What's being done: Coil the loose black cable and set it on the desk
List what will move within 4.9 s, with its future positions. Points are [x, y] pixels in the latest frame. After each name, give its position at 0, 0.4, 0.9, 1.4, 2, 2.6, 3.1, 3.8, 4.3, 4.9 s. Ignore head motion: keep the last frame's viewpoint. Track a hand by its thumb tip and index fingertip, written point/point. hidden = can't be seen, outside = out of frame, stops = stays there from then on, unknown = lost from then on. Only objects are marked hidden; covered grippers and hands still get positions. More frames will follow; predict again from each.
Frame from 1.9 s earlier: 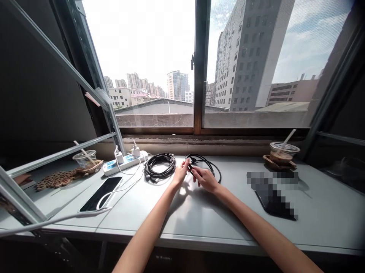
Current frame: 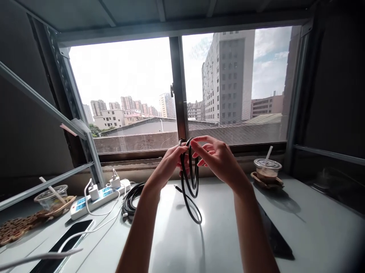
short black cable: [190, 176] [188, 173] [181, 167] [169, 169] [170, 163] [181, 153] [181, 149] [179, 156] [172, 156] [174, 166]
left hand: [189, 148]/[193, 155] [191, 144]/[200, 147] [156, 137]/[165, 145] [166, 141]/[171, 143] [170, 141]/[172, 135] [150, 148]/[155, 148] [138, 154]/[143, 153] [161, 153]/[163, 158] [142, 149]/[140, 146] [149, 159]/[154, 157]
right hand: [191, 147]/[191, 142] [188, 154]/[189, 138] [202, 139]/[199, 130] [173, 157]/[175, 154] [160, 176]/[167, 185] [222, 128]/[215, 129] [244, 126]/[232, 124] [221, 128]/[215, 128] [232, 131]/[225, 132] [213, 129]/[207, 131]

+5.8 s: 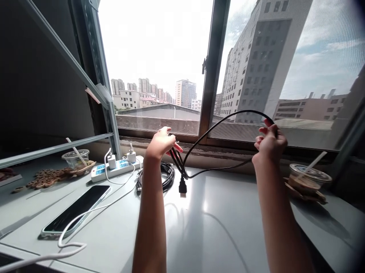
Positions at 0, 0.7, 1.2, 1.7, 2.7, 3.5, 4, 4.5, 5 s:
short black cable: [202, 150] [205, 140] [213, 180] [198, 164] [219, 146] [220, 147] [216, 150] [211, 153] [214, 159]
left hand: [175, 141]/[171, 129] [182, 129]/[184, 124] [204, 143]/[209, 141] [162, 126]/[162, 120] [155, 110]/[159, 102] [191, 118]/[189, 109] [210, 108]/[203, 113] [215, 117]/[199, 110] [217, 124]/[204, 120]
right hand: [274, 120]/[265, 121] [249, 124]/[242, 120] [207, 147]/[203, 151] [259, 116]/[253, 119] [262, 125]/[269, 114] [236, 117]/[229, 131] [230, 122]/[215, 120] [221, 127]/[212, 117] [221, 130]/[215, 129]

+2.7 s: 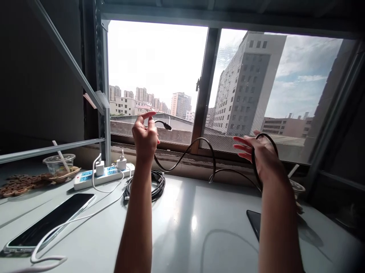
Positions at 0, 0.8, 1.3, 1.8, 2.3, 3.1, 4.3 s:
short black cable: [208, 155] [208, 156] [205, 158] [200, 161] [204, 167] [202, 170] [220, 170]
left hand: [153, 120]/[157, 113] [184, 129]/[183, 121] [200, 122]/[195, 126] [205, 129]/[192, 123] [206, 136]/[196, 131] [168, 134]/[168, 130] [207, 126]/[202, 124]
right hand: [244, 138]/[250, 130] [221, 131]/[216, 143] [216, 134]/[205, 132] [209, 138]/[202, 129] [210, 141]/[205, 140] [234, 146]/[232, 140] [230, 145]/[227, 136]

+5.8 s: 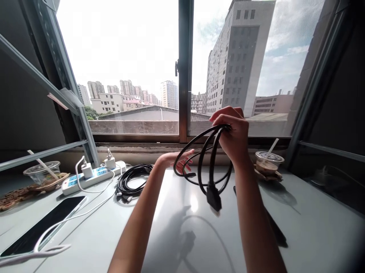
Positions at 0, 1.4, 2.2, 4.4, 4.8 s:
short black cable: [205, 159] [191, 141] [202, 160] hidden [186, 143]
left hand: [197, 149]/[193, 158] [151, 115]/[156, 118] [202, 142]/[200, 135] unknown
right hand: [220, 125]/[210, 132] [211, 120]/[209, 119] [203, 130]/[200, 124] [270, 201]/[266, 189] [241, 173]/[244, 154]

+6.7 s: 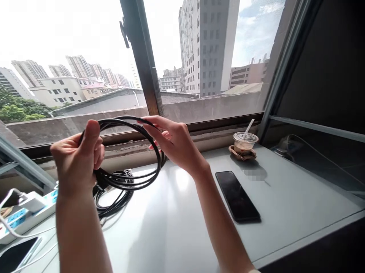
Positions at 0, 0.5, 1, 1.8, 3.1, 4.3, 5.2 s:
short black cable: [124, 152] [123, 154] [122, 156] [118, 151] [128, 146] [159, 155] [160, 161]

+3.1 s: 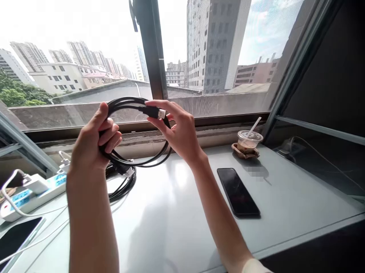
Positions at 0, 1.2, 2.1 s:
short black cable: [136, 133] [161, 148] [162, 153]
left hand: [106, 104]/[101, 130] [151, 149]/[152, 147] [150, 153]/[149, 154]
right hand: [149, 117]/[146, 105] [173, 142]/[172, 140] [173, 147]/[173, 144]

